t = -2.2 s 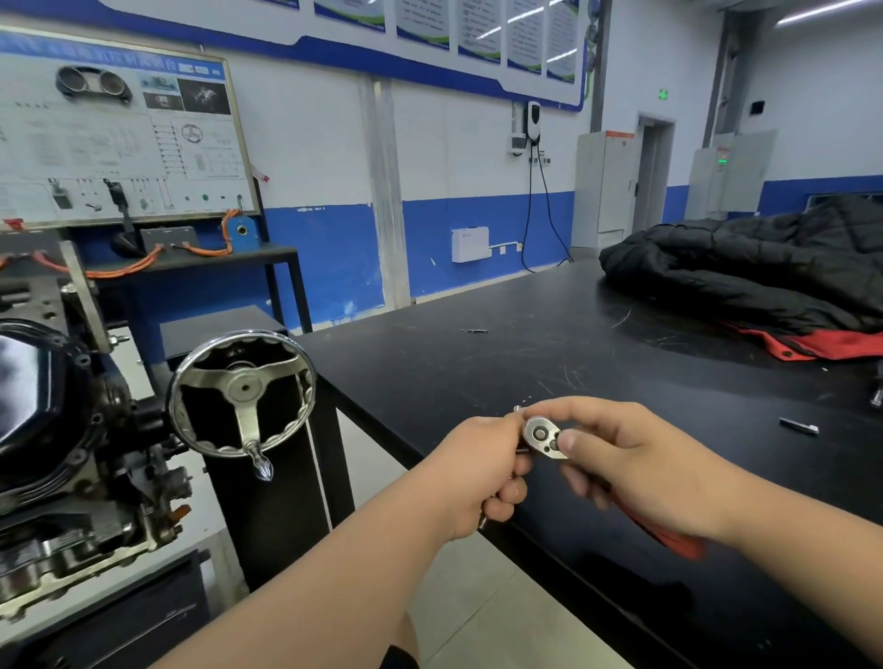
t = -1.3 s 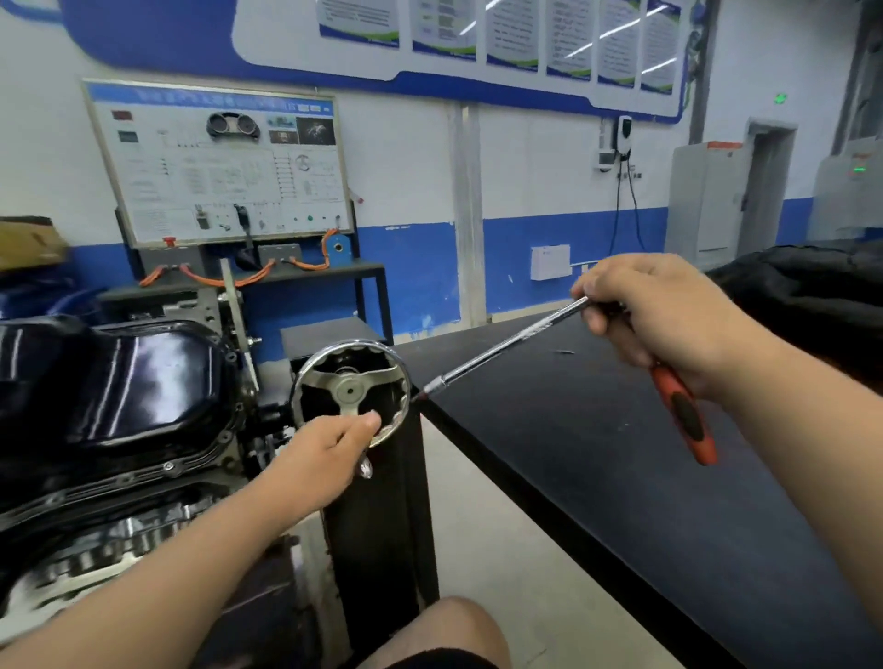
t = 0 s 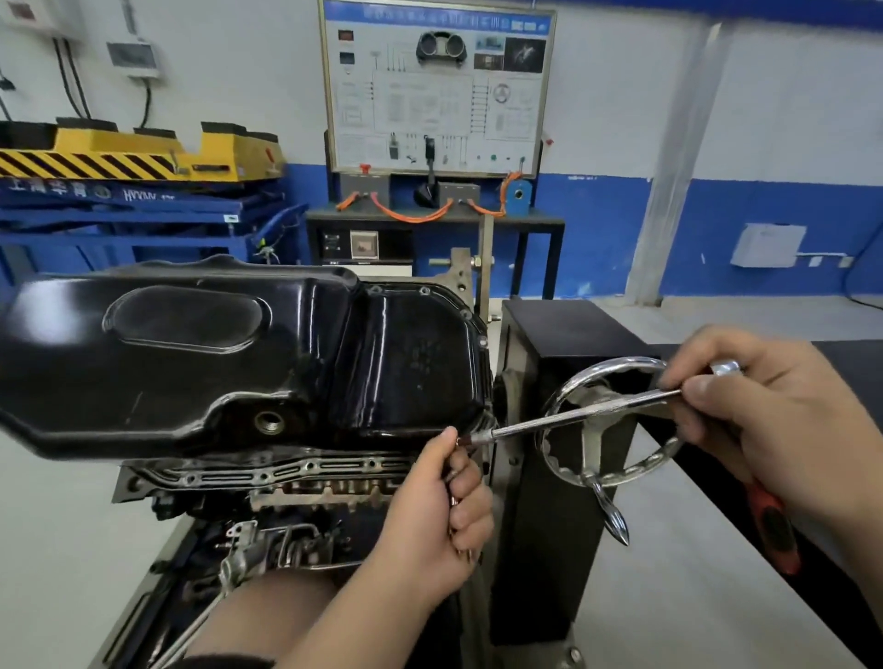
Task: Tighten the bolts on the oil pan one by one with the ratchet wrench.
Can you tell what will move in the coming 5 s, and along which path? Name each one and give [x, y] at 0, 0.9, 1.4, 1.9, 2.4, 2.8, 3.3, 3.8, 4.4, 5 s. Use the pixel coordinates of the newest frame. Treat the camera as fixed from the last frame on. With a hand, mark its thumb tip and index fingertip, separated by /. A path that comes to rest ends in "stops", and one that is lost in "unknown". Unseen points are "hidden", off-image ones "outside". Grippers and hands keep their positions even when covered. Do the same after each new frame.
red-handled ratchet wrench with extension and socket: [690, 390] [641, 498] [565, 410] [546, 424] [513, 412] [547, 445] [562, 469] [556, 467] [530, 426] [528, 408]
handful of steel bolts: [454, 505] [491, 515] [499, 499] [479, 516] [486, 506] [488, 499] [483, 501] [487, 503] [485, 502] [479, 502]
steel oil pan bolt: hidden [469, 443] [460, 445] [442, 448] [441, 443] [446, 438] stops
left hand: [457, 429]/[460, 465] [480, 444]/[505, 443] [477, 432]/[489, 453] [472, 451]/[493, 448] [475, 439]/[489, 444] [480, 437]/[485, 449] [480, 437]/[487, 444] [478, 438]/[492, 442] [479, 437]/[488, 443] [478, 439]/[485, 447]
right hand: [683, 386]/[653, 387] [612, 500]/[596, 477] [535, 410]/[515, 413] [502, 411]/[515, 411] [467, 391]/[475, 369] [475, 399]/[478, 423] [463, 403]/[497, 448] [472, 397]/[507, 442] [509, 423]/[526, 423] [497, 453]/[468, 411]

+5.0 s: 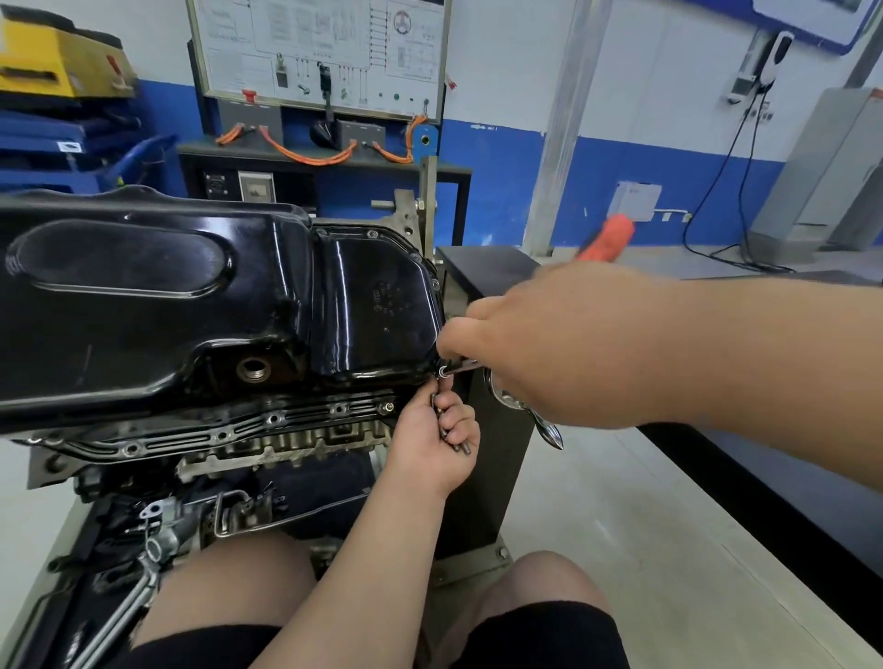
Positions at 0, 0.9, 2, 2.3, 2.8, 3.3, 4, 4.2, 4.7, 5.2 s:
red-handled ratchet wrench with extension and socket: [517, 331] [463, 366] [443, 376] [429, 401] [396, 494] [390, 479] [363, 415] [370, 418] [373, 415] [361, 418]
handful of steel bolts: [447, 429] [346, 493] [347, 468] [350, 474] hidden hidden [346, 474] stops
steel oil pan bolt: [440, 372] hidden [390, 394] [390, 394] [390, 394] [390, 394] hidden hidden hidden hidden
steel oil pan bolt: hidden hidden [354, 431] [361, 430] [359, 422] [342, 410] stops
left hand: [439, 374]/[450, 380] [367, 434]/[379, 429] [347, 420]/[361, 418] [350, 418]/[366, 422] [345, 408]/[359, 402] [322, 423]/[345, 436] [341, 404]/[351, 415] stops
right hand: [492, 373]/[462, 339] [431, 375]/[424, 385] [408, 388]/[400, 399] [391, 409]/[398, 413] [381, 495]/[393, 502] [374, 479]/[398, 491] [347, 425]/[298, 406] [347, 432]/[317, 399] [356, 416]/[348, 401] [315, 409]/[337, 378]

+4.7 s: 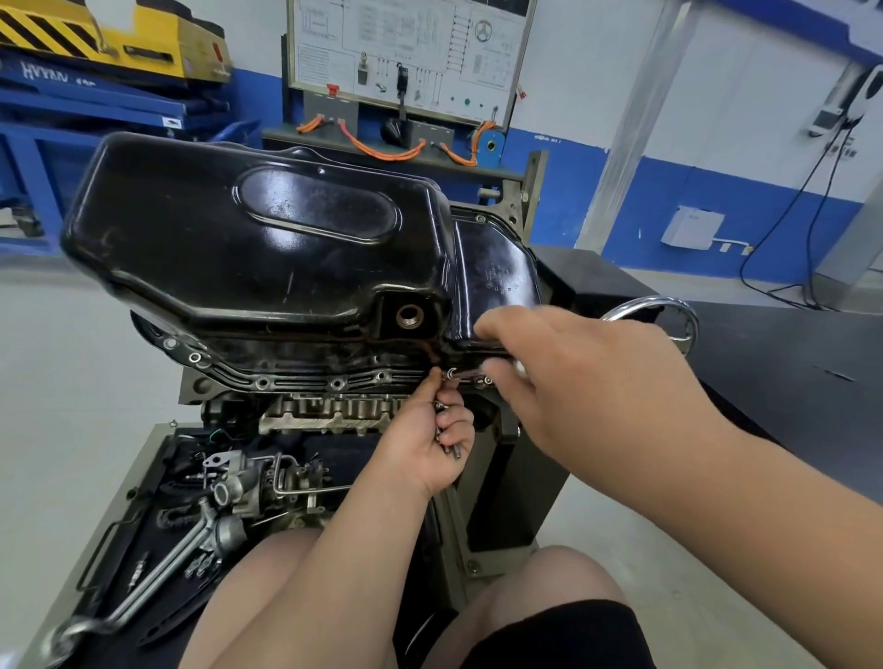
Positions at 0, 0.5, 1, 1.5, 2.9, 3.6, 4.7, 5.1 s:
red-handled ratchet wrench with extension and socket: [519, 370] [518, 367] [519, 350] [515, 348] [542, 367] [540, 372] [526, 379] [525, 385]
handful of steel bolts: [444, 435] [444, 434] [441, 439] [441, 443] [446, 431] [414, 434] [374, 441] [381, 449]
steel oil pan bolt: [447, 375] [448, 373] [446, 373] [440, 380] [445, 378] [424, 384] stops
left hand: [444, 367]/[454, 381] [444, 369]/[454, 384] [441, 377]/[458, 383] [442, 398]/[461, 396] [445, 368]/[452, 385] [413, 398]/[433, 394] [380, 402]/[382, 409] [386, 378]/[383, 407]
right hand: [503, 368]/[495, 354] [483, 352]/[491, 331] [487, 354]/[463, 309] [488, 348]/[454, 309] [515, 355]/[515, 347] [506, 367]/[509, 369] [479, 376]/[472, 379] [474, 383]/[468, 385]

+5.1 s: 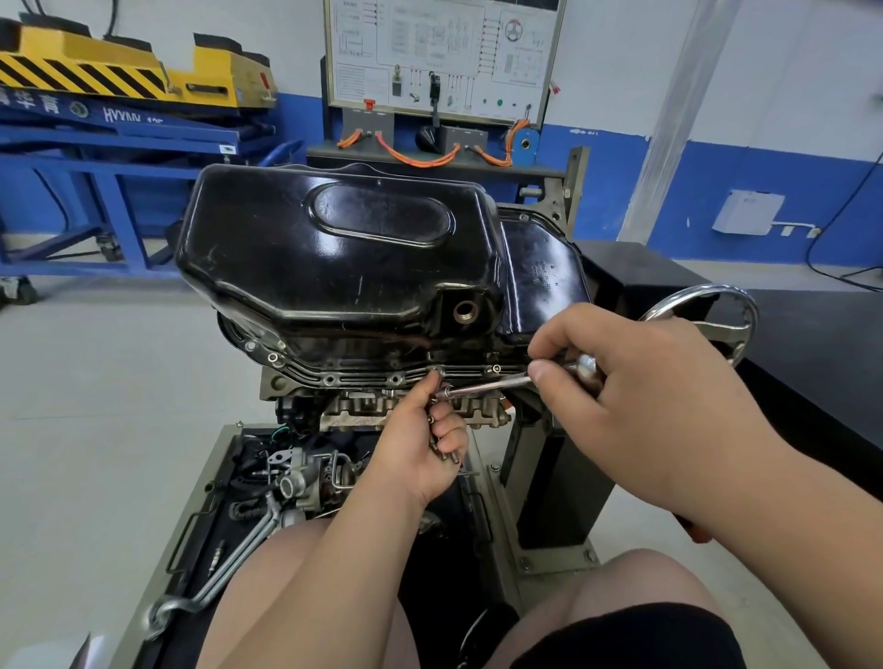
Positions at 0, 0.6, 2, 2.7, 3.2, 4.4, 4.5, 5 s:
red-handled ratchet wrench with extension and socket: [582, 368] [577, 376] [512, 381] [468, 360] [463, 351] [474, 355] [474, 350] [479, 339]
steel oil pan bolt: [437, 395] [437, 383] [443, 372] [445, 368] [445, 364] stops
left hand: [440, 372]/[439, 399] [433, 377]/[447, 386] [438, 371]/[447, 383] [440, 367]/[443, 384] [439, 366]/[449, 374] stops
right hand: [534, 367]/[527, 370] [531, 369]/[528, 370] [488, 385]/[480, 366] [459, 339]/[431, 310] [452, 318]/[451, 299] [476, 333]/[447, 309] [459, 308]/[461, 295] [442, 317]/[454, 293]

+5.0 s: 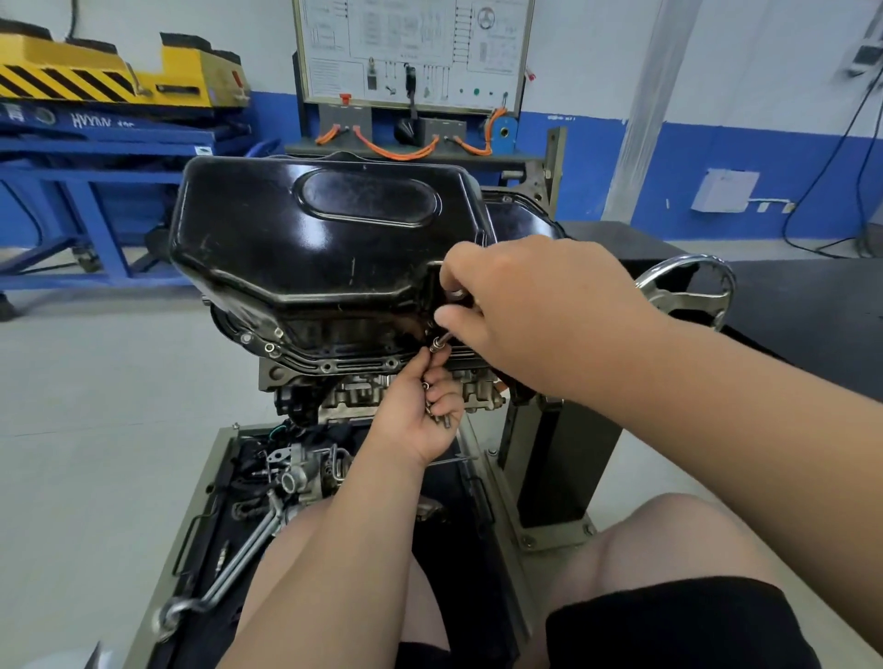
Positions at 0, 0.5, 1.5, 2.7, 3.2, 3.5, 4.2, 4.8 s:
red-handled ratchet wrench with extension and socket: [472, 310] [500, 290] [535, 285] [514, 331] [447, 355] [427, 380] [415, 348] [396, 350]
handful of steel bolts: [433, 407] [435, 426] [419, 414] [410, 417] [399, 423] [395, 422] [391, 414] [394, 415]
steel oil pan bolt: hidden hidden hidden [415, 357] [399, 366] [398, 365] [392, 362] [395, 357]
left hand: [430, 348]/[444, 358] [419, 354]/[439, 372] [427, 356]/[439, 356] [411, 354]/[423, 366] [396, 367]/[401, 381] [395, 373]/[408, 376] [392, 358]/[396, 373] [393, 364]/[402, 373]
right hand: [436, 291]/[445, 269] [465, 270]/[472, 267] [495, 266]/[498, 274] [473, 309]/[478, 324] [447, 390]/[446, 384] [435, 419]/[413, 405] [409, 336]/[378, 304] [401, 326]/[400, 328]

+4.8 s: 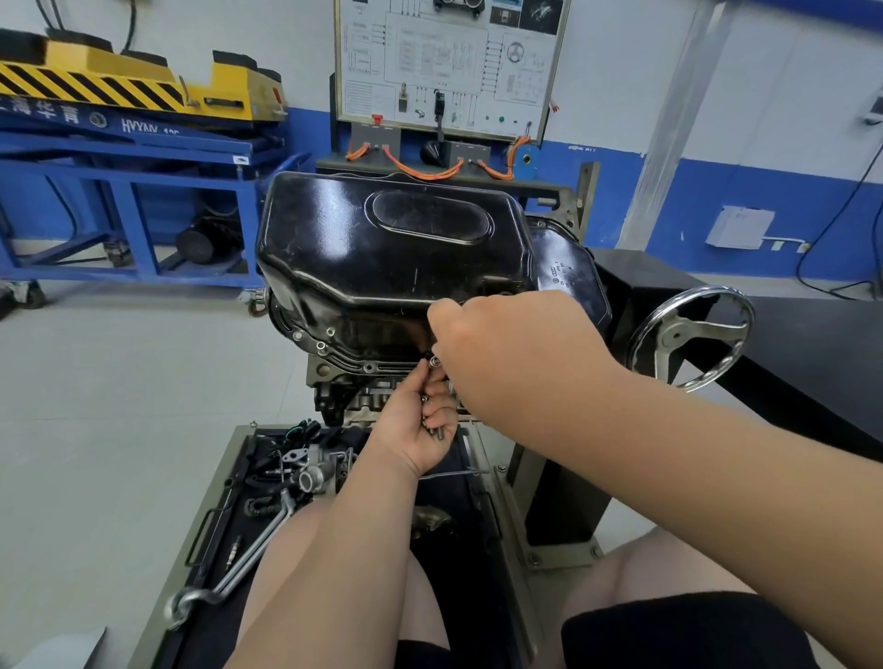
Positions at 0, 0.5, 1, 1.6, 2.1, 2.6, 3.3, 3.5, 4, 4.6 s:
red-handled ratchet wrench with extension and socket: [455, 352] hidden hidden [464, 359] [507, 320] [522, 317] [487, 347] [474, 358] [444, 372] [502, 325]
handful of steel bolts: [429, 417] [432, 426] [430, 421] [427, 417] [418, 425] [413, 423] [405, 423] [404, 421] [399, 420] [389, 423]
steel oil pan bolt: hidden hidden hidden hidden hidden hidden [395, 380] [388, 382] [383, 369] [366, 367]
left hand: [429, 369]/[441, 377] [437, 366]/[452, 370] [439, 364]/[451, 370] [430, 360]/[432, 378] [433, 383]/[438, 381] [423, 368]/[436, 375] [381, 356]/[410, 377] [373, 359]/[407, 370] [379, 357]/[399, 381] [369, 361]/[372, 381]
right hand: [460, 331]/[463, 332] [452, 344]/[442, 341] [452, 337]/[431, 327] [479, 349]/[476, 335] [484, 299]/[485, 291] [495, 301]/[493, 294] [457, 332]/[457, 324] [443, 341]/[443, 333] [449, 385]/[445, 375] [466, 318]/[463, 321]

